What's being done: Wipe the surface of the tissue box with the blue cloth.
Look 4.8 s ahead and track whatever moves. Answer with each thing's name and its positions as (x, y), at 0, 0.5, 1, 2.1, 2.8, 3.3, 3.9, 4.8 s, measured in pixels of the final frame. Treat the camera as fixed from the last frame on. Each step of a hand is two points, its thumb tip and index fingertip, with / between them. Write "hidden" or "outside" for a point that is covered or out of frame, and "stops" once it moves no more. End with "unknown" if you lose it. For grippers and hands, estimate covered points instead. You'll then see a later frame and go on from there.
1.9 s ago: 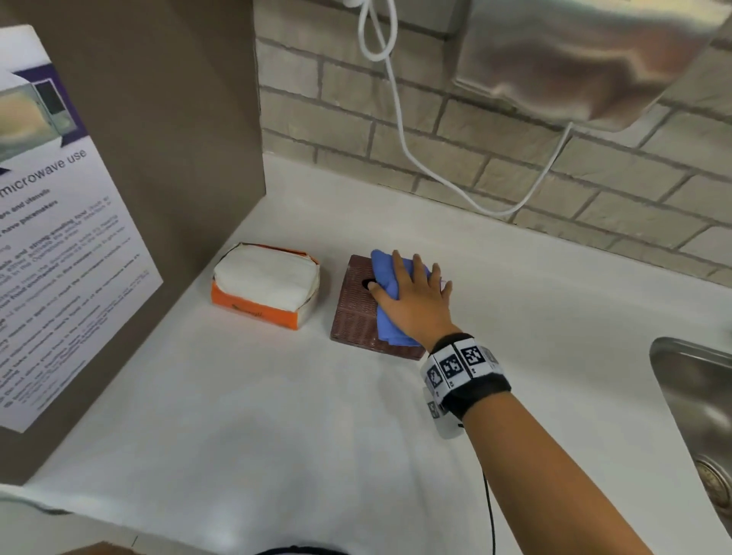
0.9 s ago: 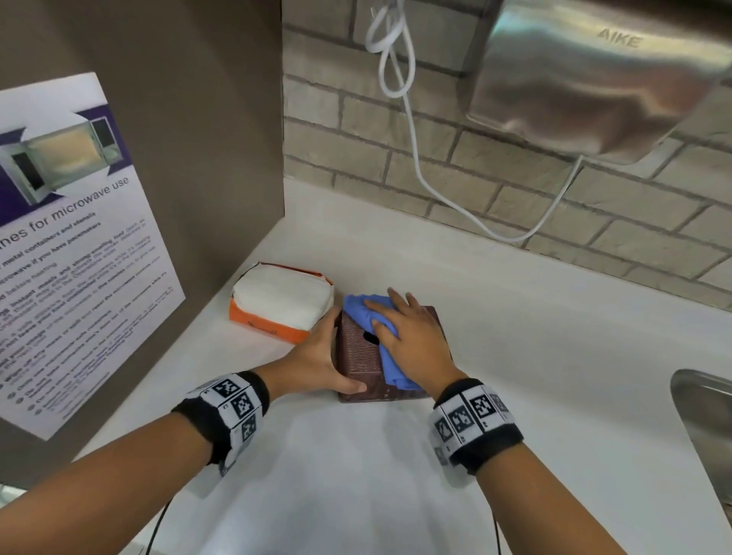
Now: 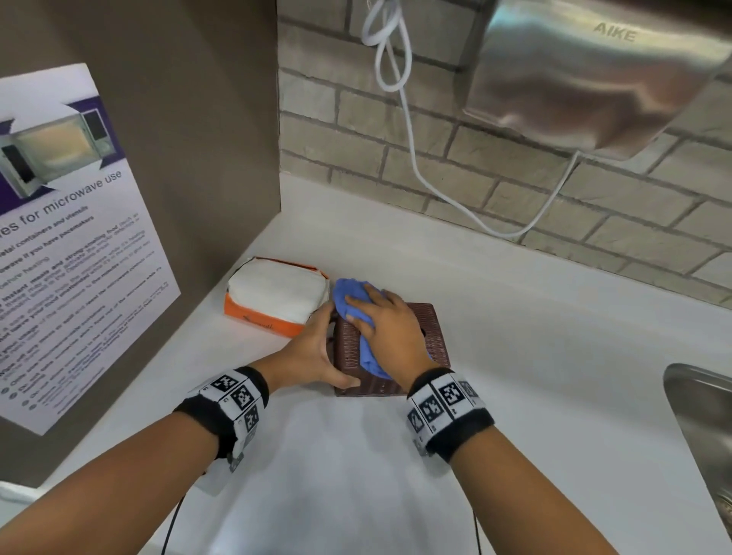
brown woven tissue box: (389, 355) (386, 347) (388, 343) (380, 350) (403, 343) (406, 345) (410, 346) (395, 345)
blue cloth: (357, 320) (442, 371) (395, 369) (384, 312) (343, 309) (349, 318) (367, 313) (480, 364)
left hand: (360, 382)/(351, 297) (358, 381)/(348, 305) (363, 383)/(354, 306) (366, 382)/(355, 305) (375, 381)/(361, 322) (365, 390)/(359, 323) (365, 378)/(351, 303) (378, 371)/(362, 303)
right hand: (357, 318)/(348, 300) (453, 389)/(432, 357) (407, 381)/(384, 363) (389, 303)/(389, 288) (344, 346)/(341, 312) (346, 366)/(341, 340) (359, 334)/(358, 308) (491, 333)/(475, 338)

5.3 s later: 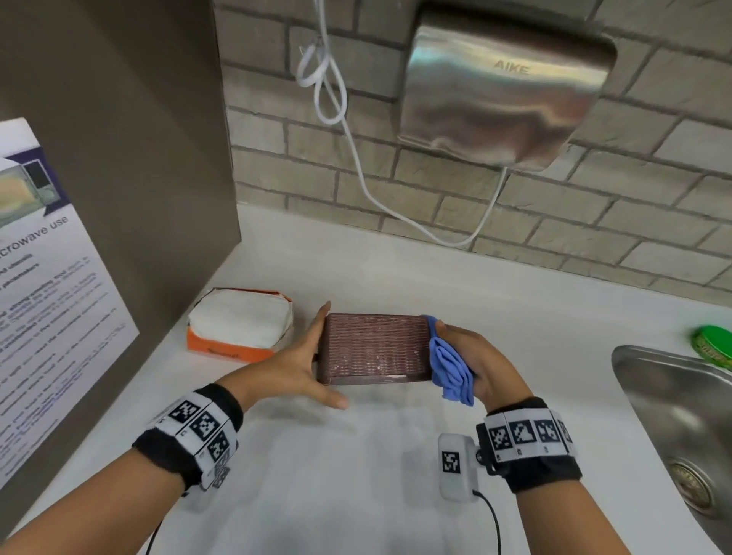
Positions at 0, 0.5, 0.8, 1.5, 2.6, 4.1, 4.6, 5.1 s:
brown woven tissue box: (375, 348) (369, 345) (360, 347) (350, 351) (375, 349) (388, 348) (389, 348) (375, 348)
blue cloth: (450, 365) (420, 334) (402, 316) (371, 322) (321, 311) (330, 306) (330, 305) (443, 338)
left hand: (348, 403)/(330, 305) (344, 382)/(335, 305) (345, 380)/(335, 311) (340, 376)/(335, 317) (336, 374)/(338, 333) (330, 362)/(333, 340) (331, 361)/(331, 338) (348, 378)/(342, 317)

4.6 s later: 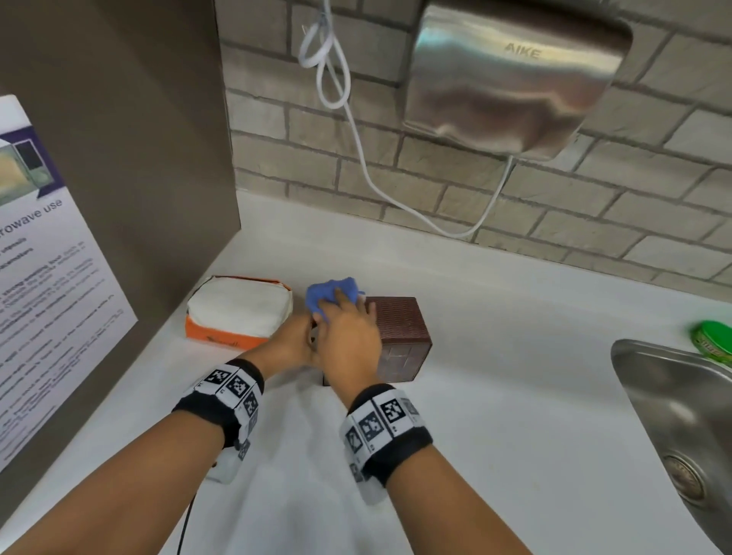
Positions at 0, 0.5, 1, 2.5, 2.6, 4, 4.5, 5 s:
brown woven tissue box: (389, 339) (375, 339) (374, 316) (359, 348) (364, 343) (362, 339) (365, 341) (371, 333)
blue cloth: (331, 295) (444, 330) (418, 397) (356, 292) (328, 296) (368, 292) (355, 301) (431, 348)
left hand: (331, 351)/(331, 327) (347, 369)/(342, 307) (338, 352)/(337, 309) (359, 346)/(355, 293) (351, 347)/(354, 319) (358, 345)/(358, 293) (356, 347)/(359, 308) (355, 348)/(354, 289)
right hand: (327, 318)/(323, 311) (445, 332)/(437, 342) (434, 362)/(407, 349) (352, 303)/(347, 285) (326, 312)/(316, 297) (359, 302)/(360, 276) (350, 302)/(349, 272) (435, 309)/(426, 320)

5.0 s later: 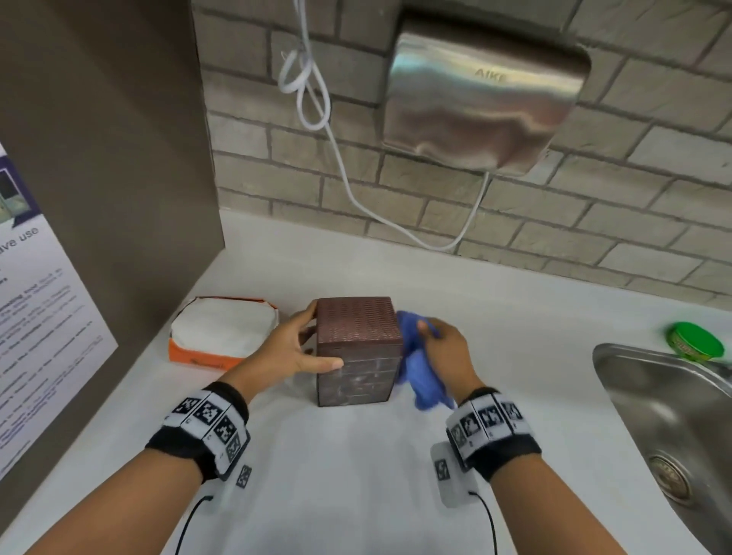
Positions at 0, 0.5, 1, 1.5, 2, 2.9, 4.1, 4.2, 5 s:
brown woven tissue box: (358, 349) (340, 329) (356, 347) (357, 353) (344, 371) (350, 369) (357, 361) stops
blue cloth: (419, 362) (402, 432) (414, 432) (446, 287) (320, 329) (359, 349) (405, 336) (429, 353) (407, 428)
left hand: (343, 365)/(340, 306) (301, 345)/(305, 304) (312, 371)/(306, 276) (333, 386)/(319, 316) (329, 389)/(320, 332) (327, 397)/(317, 333) (330, 395)/(317, 330) (330, 397)/(316, 329) (310, 384)/(299, 291)
right hand: (421, 323)/(413, 333) (398, 383)/(381, 370) (388, 399)/(392, 339) (444, 281)/(470, 232) (324, 346)/(323, 334) (385, 365)/(380, 367) (410, 327)/(394, 322) (435, 333)/(420, 325) (375, 404)/(375, 362)

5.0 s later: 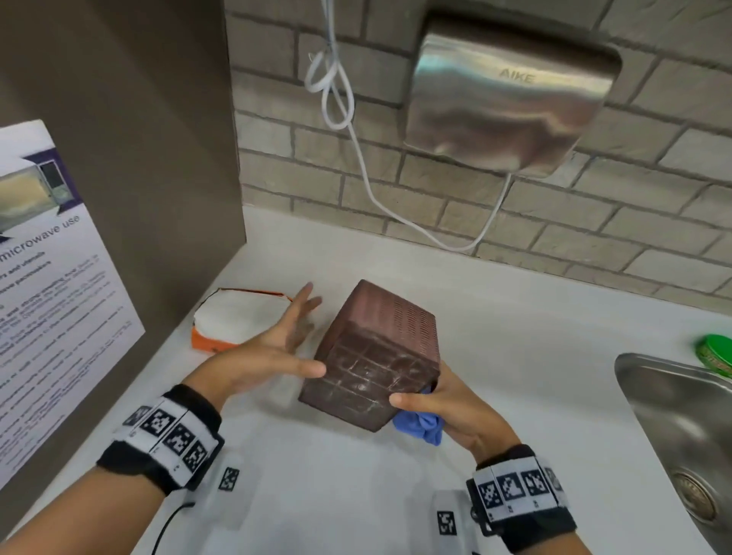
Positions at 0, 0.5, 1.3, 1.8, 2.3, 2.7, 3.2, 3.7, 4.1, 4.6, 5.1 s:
brown woven tissue box: (373, 355) (366, 351) (368, 348) (374, 348) (369, 349) (367, 353) (338, 318) (345, 334) (369, 308) (371, 372) (363, 378)
blue cloth: (420, 426) (444, 316) (339, 319) (345, 331) (353, 331) (419, 373) (412, 368) (409, 317) (432, 350) (444, 393) (416, 357)
left hand: (326, 376)/(317, 286) (357, 371)/(342, 301) (360, 368)/(362, 316) (364, 364)/(360, 322) (363, 369)/(348, 312) (360, 374)/(340, 310) (309, 348)/(304, 275) (316, 340)/(322, 303) (335, 309)/(337, 299) (337, 417)/(329, 311) (340, 417)/(334, 328)
right hand: (388, 399)/(390, 359) (433, 315)/(451, 268) (340, 340)/(329, 324) (341, 361)/(332, 342) (354, 353)/(342, 338) (422, 331)/(405, 352) (419, 336)/(398, 319) (403, 309)/(386, 275) (416, 328)/(439, 287) (423, 351)/(411, 335) (407, 348)/(403, 333)

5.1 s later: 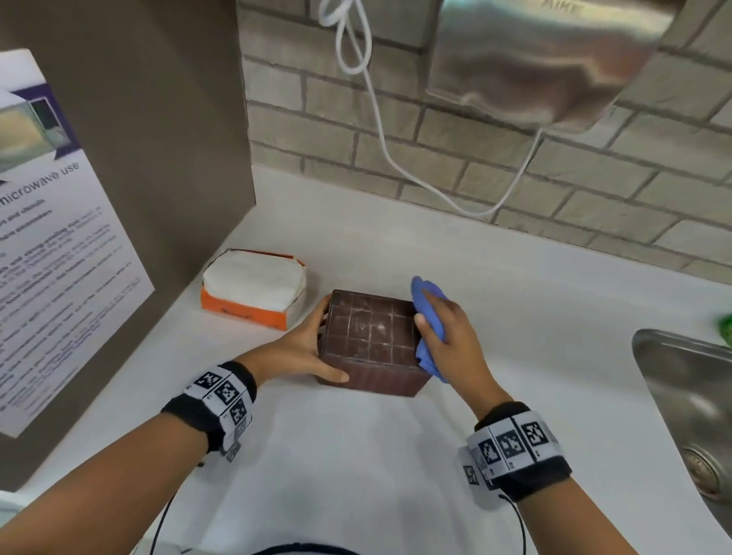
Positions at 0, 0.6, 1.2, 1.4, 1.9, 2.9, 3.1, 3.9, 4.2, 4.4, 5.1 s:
brown woven tissue box: (373, 342) (365, 345) (380, 343) (377, 345) (371, 340) (373, 340) (383, 338) (391, 336) (372, 338) (378, 337) (383, 333)
blue cloth: (428, 324) (385, 322) (345, 322) (353, 301) (405, 351) (404, 336) (450, 352) (341, 313) (409, 336) (491, 369) (463, 375)
left hand: (350, 380)/(345, 292) (343, 383)/(350, 303) (336, 384)/(350, 316) (339, 380)/(352, 305) (339, 380)/(348, 298) (343, 379)/(356, 296) (345, 378)/(358, 294) (323, 366)/(335, 347) (339, 379)/(337, 290) (338, 379)/(336, 290) (340, 373)/(344, 287)
right hand: (419, 314)/(415, 299) (381, 346)/(374, 315) (356, 346)/(336, 315) (359, 340)/(346, 290) (385, 392)/(378, 341) (403, 373)/(393, 328) (451, 336)/(440, 342) (317, 332)/(316, 307) (411, 363)/(403, 338) (488, 323)/(483, 353) (424, 345)/(451, 292)

